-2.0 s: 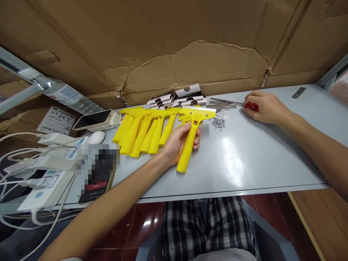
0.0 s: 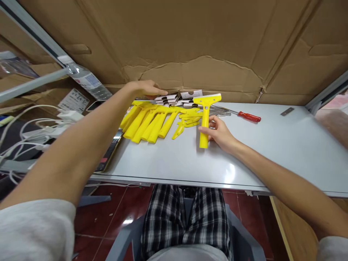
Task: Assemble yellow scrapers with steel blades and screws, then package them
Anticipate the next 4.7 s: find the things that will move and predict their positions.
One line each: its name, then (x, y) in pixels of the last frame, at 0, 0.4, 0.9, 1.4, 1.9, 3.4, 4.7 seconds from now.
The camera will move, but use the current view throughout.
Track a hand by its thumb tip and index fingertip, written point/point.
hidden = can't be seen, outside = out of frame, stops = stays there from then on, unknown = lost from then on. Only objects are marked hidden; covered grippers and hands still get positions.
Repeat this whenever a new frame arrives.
yellow scraper with steel blade: (206, 119) (204, 119) (209, 115) (223, 106) (219, 108) (212, 126) (210, 110)
black and white cardboard sleeve: hidden (169, 94) (183, 104) (184, 113) (197, 126) (197, 133) (198, 123)
left hand: (171, 94)/(162, 94) (170, 102)/(163, 92) (178, 109)/(171, 91) (185, 116)/(188, 115) (192, 124)/(186, 127) (198, 142)/(197, 126) (193, 130)/(195, 129)
right hand: (196, 130)/(205, 124) (195, 132)/(204, 125) (200, 123)/(208, 120) (210, 109)/(218, 111) (204, 115)/(214, 115) (198, 120)/(193, 125) (221, 112)/(200, 112)

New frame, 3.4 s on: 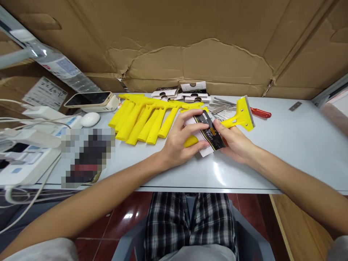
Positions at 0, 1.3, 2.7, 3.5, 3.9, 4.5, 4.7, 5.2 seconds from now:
yellow scraper with steel blade: (224, 125) (223, 106) (216, 138) (206, 144) (206, 136) (214, 154) stops
black and white cardboard sleeve: (208, 133) (210, 121) (218, 110) (209, 119) (198, 109) (211, 132) (209, 131) (208, 131)
left hand: (209, 143)/(210, 126) (206, 131)/(205, 128) (215, 172)/(218, 155) (204, 123)/(202, 123) (197, 115)/(194, 116) (202, 135)/(201, 133) (198, 134)/(196, 127) (191, 161)/(189, 143)
right hand: (212, 119)/(200, 123) (245, 110)/(210, 108) (224, 107)/(226, 107) (215, 115)/(218, 114) (197, 144)/(199, 132) (212, 158)/(208, 140) (208, 156)/(208, 139) (224, 161)/(229, 140)

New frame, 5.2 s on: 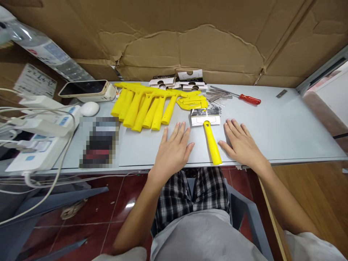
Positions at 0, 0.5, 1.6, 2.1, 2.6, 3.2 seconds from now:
yellow scraper with steel blade: (210, 136) (209, 140) (273, 117) (268, 106) stops
black and white cardboard sleeve: (206, 117) (203, 117) (265, 102) (261, 92) stops
left hand: (192, 143)/(189, 128) (192, 143)/(189, 128) (191, 143)/(189, 129) (191, 143)/(189, 131) (172, 96)/(169, 93) (163, 106)/(160, 99)
right hand: (220, 142)/(224, 125) (199, 128)/(210, 122) (268, 107)/(269, 101) (251, 105)/(252, 94) (212, 107)/(210, 104) (212, 110)/(215, 113)

